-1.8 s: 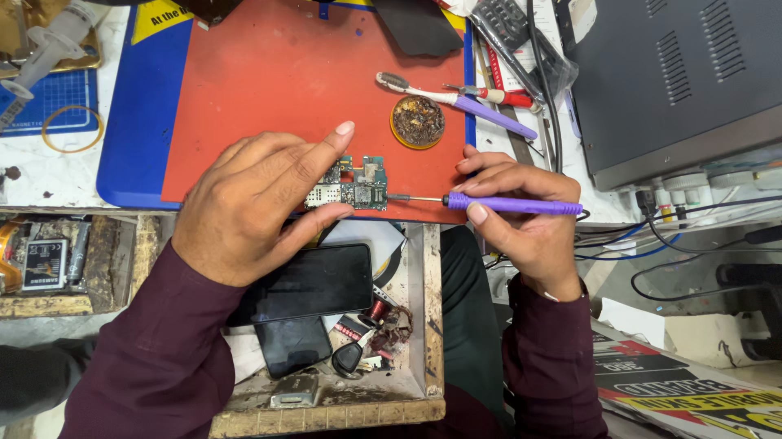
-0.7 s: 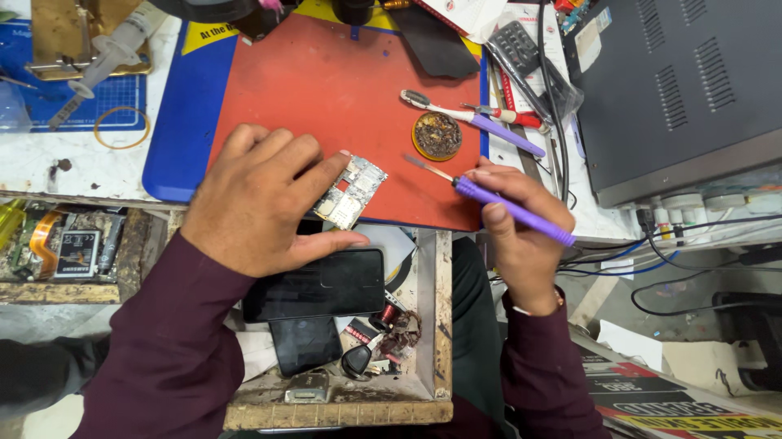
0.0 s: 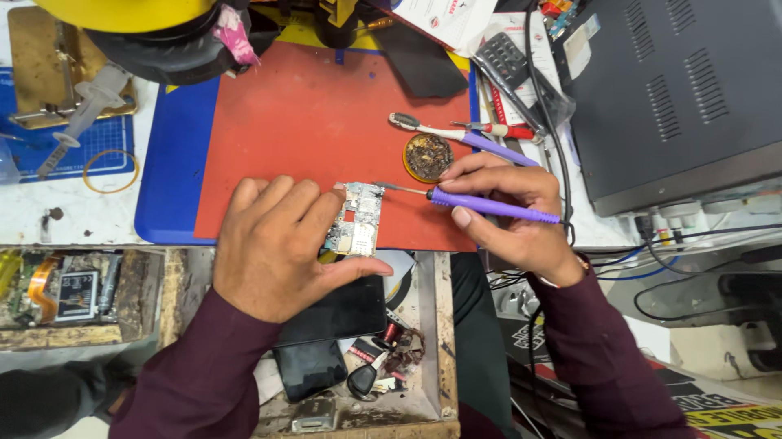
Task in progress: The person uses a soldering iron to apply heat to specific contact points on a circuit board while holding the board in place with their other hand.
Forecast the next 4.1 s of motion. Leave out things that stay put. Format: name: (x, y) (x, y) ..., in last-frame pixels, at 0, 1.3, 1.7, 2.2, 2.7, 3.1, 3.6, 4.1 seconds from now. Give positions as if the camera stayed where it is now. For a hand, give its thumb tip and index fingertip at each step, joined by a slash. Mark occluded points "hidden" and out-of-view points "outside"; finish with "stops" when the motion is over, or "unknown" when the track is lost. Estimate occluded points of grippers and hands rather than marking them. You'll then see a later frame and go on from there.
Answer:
left hand: (383, 271)/(338, 195) (377, 251)/(343, 190) stops

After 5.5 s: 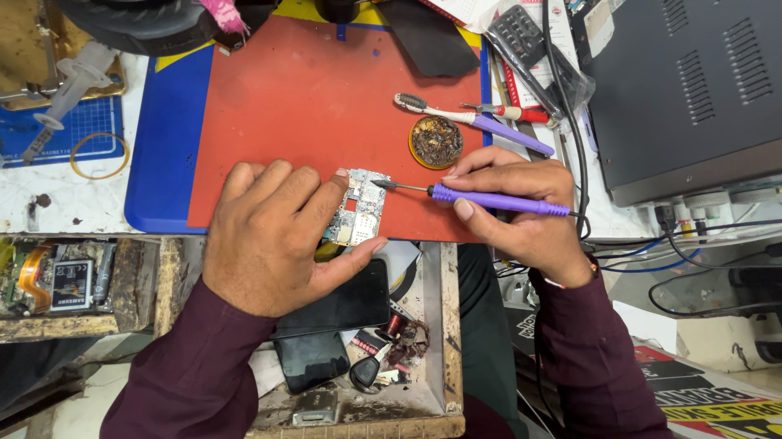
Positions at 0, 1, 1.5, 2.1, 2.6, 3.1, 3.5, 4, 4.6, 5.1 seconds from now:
purple soldering iron: (481, 199) (481, 196) (482, 198) (482, 195) (488, 198) (516, 225) (502, 266) (485, 280) (557, 253) (574, 268)
left hand: (377, 243)/(340, 182) (374, 244)/(340, 178) (376, 243)/(339, 178) (374, 243)/(339, 175) (373, 243)/(340, 178) (365, 240)/(330, 179) (352, 237)/(327, 154) (355, 234)/(332, 160) (356, 236)/(328, 169) (356, 234)/(327, 180)
right hand: (456, 206)/(450, 182) (457, 202)/(450, 179) (455, 204)/(449, 180) (459, 202)/(452, 179) (464, 202)/(455, 182) (502, 210)/(494, 221) (491, 275)/(476, 256) (498, 313)/(478, 290) (563, 236)/(535, 246) (571, 252)/(560, 234)

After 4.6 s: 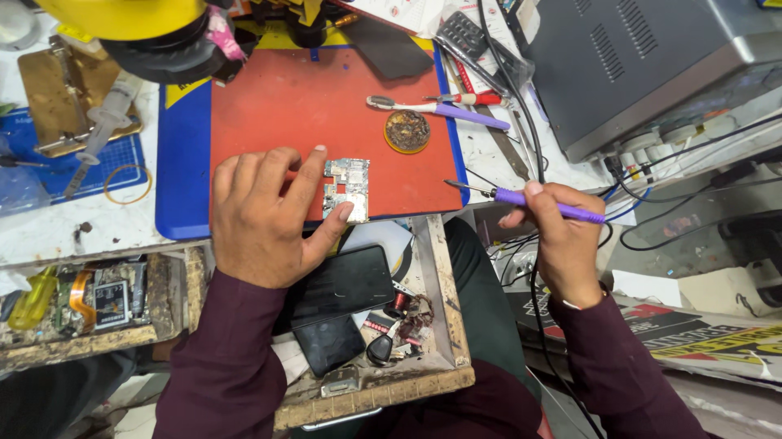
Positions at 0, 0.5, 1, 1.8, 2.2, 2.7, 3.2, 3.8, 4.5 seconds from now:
purple soldering iron: (533, 202) (545, 208) (520, 137) (494, 136) (482, 134) (485, 136) (508, 126) (495, 146) (492, 145)
left hand: (350, 206)/(319, 152) (350, 204)/(319, 162) stops
right hand: (534, 185)/(513, 201) (539, 193)/(530, 183) (531, 134)/(510, 139) (469, 133)/(467, 121) (458, 132)/(455, 119) (461, 134)/(458, 121) (492, 119)/(490, 103) (469, 141)/(466, 130) (465, 142)/(465, 130)

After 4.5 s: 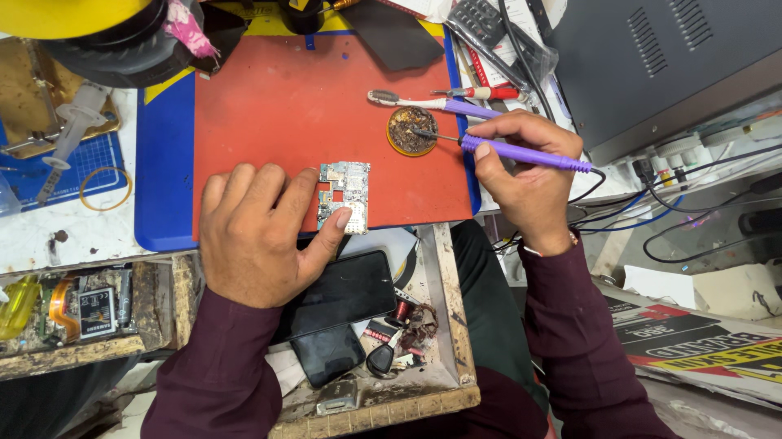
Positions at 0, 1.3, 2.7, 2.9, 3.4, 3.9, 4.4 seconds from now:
purple soldering iron: (507, 150) (508, 150) (497, 164) (498, 163) (499, 163) (498, 167) (550, 145)
left hand: (345, 211)/(311, 173) (344, 213)/(310, 174) (340, 210)/(308, 187) (339, 211)/(309, 187) (340, 212)/(308, 186) (338, 212)/(307, 186) (413, 286)/(380, 265)
right hand: (477, 145)/(477, 132) (481, 138)/(475, 131) (473, 162)/(466, 142) (473, 157)/(467, 139) (472, 158)/(467, 136) (473, 163)/(469, 141) (566, 132)/(537, 136)

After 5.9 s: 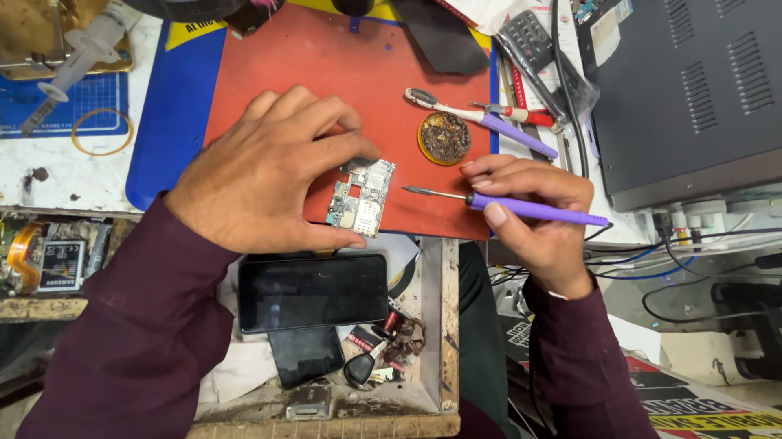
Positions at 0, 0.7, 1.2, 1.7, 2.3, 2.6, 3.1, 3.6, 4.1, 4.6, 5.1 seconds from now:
purple soldering iron: (514, 207) (503, 208) (501, 210) (492, 214) (488, 212) (489, 211) (487, 212) (486, 216) (489, 212) stops
left hand: (361, 249)/(368, 158) (366, 243)/(381, 146) stops
right hand: (487, 208)/(483, 190) (476, 211)/(479, 190) (474, 208)/(474, 186) (464, 213)/(466, 190) (459, 212)/(461, 190) (461, 209)/(462, 187) (461, 210)/(460, 189) (457, 216)/(460, 193) (458, 211)/(460, 189) (460, 210)/(461, 188) (463, 208)/(465, 185)

